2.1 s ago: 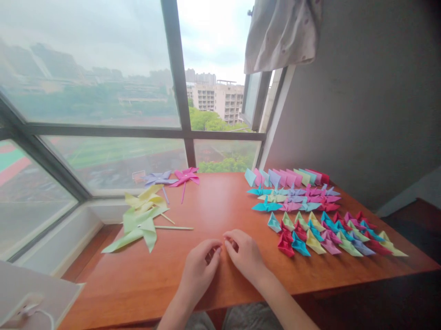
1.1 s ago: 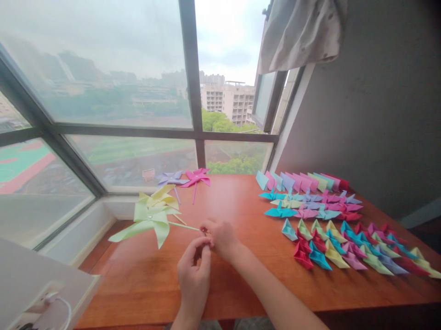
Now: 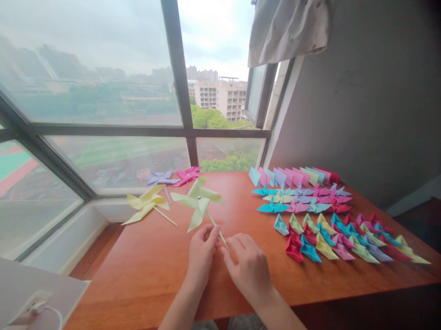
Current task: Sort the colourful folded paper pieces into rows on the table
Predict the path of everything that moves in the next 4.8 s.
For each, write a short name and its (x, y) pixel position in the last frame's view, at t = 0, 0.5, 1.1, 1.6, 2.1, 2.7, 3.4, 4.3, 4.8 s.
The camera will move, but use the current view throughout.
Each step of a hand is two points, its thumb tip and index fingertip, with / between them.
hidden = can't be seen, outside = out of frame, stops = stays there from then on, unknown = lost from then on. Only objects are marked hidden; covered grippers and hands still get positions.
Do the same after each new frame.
light green paper pinwheel: (198, 198) (229, 201) (230, 203) (231, 202) (232, 203) (208, 197) (226, 172) (237, 175) (237, 175)
left hand: (221, 226)/(221, 233) (238, 241)/(237, 248) (239, 245)/(239, 252) (239, 245)/(239, 252) (239, 245)/(239, 252) (225, 231)/(225, 234) (227, 233)/(229, 238) (227, 236)/(230, 238) (192, 191)/(189, 188)
right hand: (227, 247)/(224, 249) (235, 195)/(234, 194) (234, 203)/(233, 200) (233, 202)/(232, 201) (234, 204)/(231, 201) (233, 236)/(232, 242) (240, 205)/(240, 209) (235, 202)/(237, 204) (230, 218)/(229, 222)

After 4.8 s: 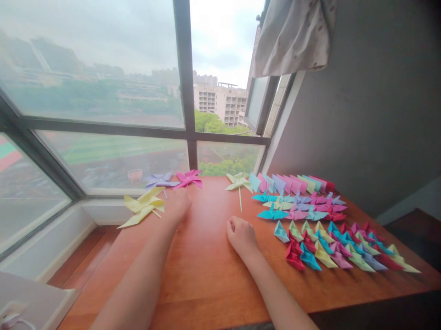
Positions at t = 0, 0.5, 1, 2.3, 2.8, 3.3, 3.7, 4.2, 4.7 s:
magenta paper pinwheel: (187, 179) (199, 179) (223, 186) (244, 206) (242, 201) (243, 192) (245, 196) stops
yellow paper pinwheel: (144, 205) (144, 205) (144, 205) (144, 205) (144, 205) (144, 205) (144, 205) (144, 205) (180, 206)
left hand: (193, 195)/(190, 191) (196, 200)/(192, 196) (204, 220)/(207, 222) (220, 249)/(224, 252) (226, 244)/(231, 246) (238, 221)/(240, 221) (245, 223)/(247, 222) (173, 215)/(172, 225) unknown
right hand: (231, 224)/(230, 228) (232, 223)/(231, 228) (245, 207)/(240, 207) (248, 206)/(247, 205) (254, 203)/(252, 201) (261, 205)/(259, 199) (262, 205)/(259, 199) (255, 207)/(250, 204) (252, 208)/(247, 206)

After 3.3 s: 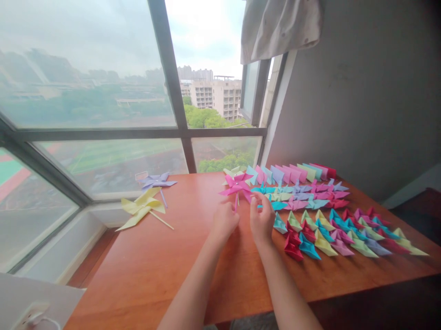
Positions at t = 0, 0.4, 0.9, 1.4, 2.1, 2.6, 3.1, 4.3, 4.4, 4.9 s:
yellow paper pinwheel: (142, 207) (142, 207) (142, 207) (173, 205) (228, 202) (230, 209) (230, 210) (249, 204) stops
left hand: (234, 215)/(237, 215) (242, 217)/(244, 216) (168, 215)/(168, 224) unknown
right hand: (255, 198)/(253, 192) (256, 198)/(254, 192) (249, 200)/(245, 198) (247, 202)/(242, 201) (238, 202)/(234, 201) (235, 208)/(233, 206) (234, 208)/(232, 207) (263, 240)/(258, 234) (263, 240)/(258, 235) (260, 239)/(255, 236)

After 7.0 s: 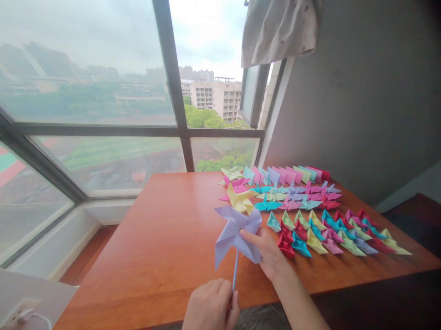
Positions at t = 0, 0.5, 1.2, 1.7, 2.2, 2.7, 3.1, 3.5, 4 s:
lavender paper pinwheel: (238, 230) (239, 231) (230, 185) (238, 175) (235, 180) stops
left hand: (230, 291)/(230, 308) (230, 293)/(231, 309) (230, 218)/(226, 230) (239, 197)/(237, 203) (227, 217)/(222, 227) (210, 203)/(213, 198) (207, 209)/(209, 201) (210, 210)/(211, 204) (214, 212)/(216, 214)
right hand: (241, 231)/(238, 225) (241, 230)/(238, 226) (240, 252)/(236, 255) (239, 257)/(234, 263) (239, 248)/(232, 249) (197, 207)/(198, 196) (196, 217)/(196, 203) (202, 212)/(197, 203) (210, 206)/(198, 215)

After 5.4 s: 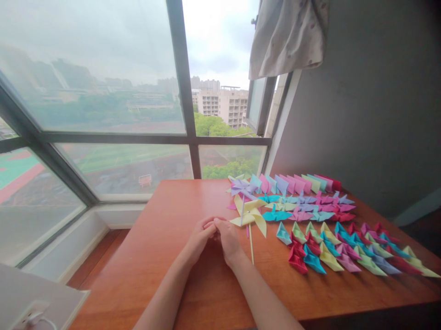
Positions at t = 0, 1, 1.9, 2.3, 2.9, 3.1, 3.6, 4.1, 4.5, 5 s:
left hand: (222, 223)/(227, 223) (216, 226)/(216, 219) stops
right hand: (215, 220)/(203, 228) (210, 221)/(212, 227) (211, 219)/(211, 226) (209, 219)/(210, 227) (211, 218)/(214, 225) stops

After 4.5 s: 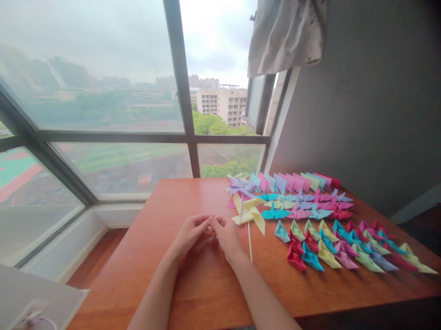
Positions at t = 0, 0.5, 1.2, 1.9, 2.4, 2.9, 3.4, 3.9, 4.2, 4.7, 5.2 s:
left hand: (215, 221)/(218, 221) (216, 222)/(218, 219) (215, 224)/(219, 220) (214, 220)/(216, 224) (211, 216)/(207, 228) stops
right hand: (210, 216)/(209, 224) (210, 218)/(211, 223) (209, 218)/(211, 225) (212, 217)/(211, 228) (210, 220)/(206, 228) (210, 222)/(205, 233) (210, 223)/(207, 233) (211, 224)/(206, 231) (210, 224)/(205, 228) stops

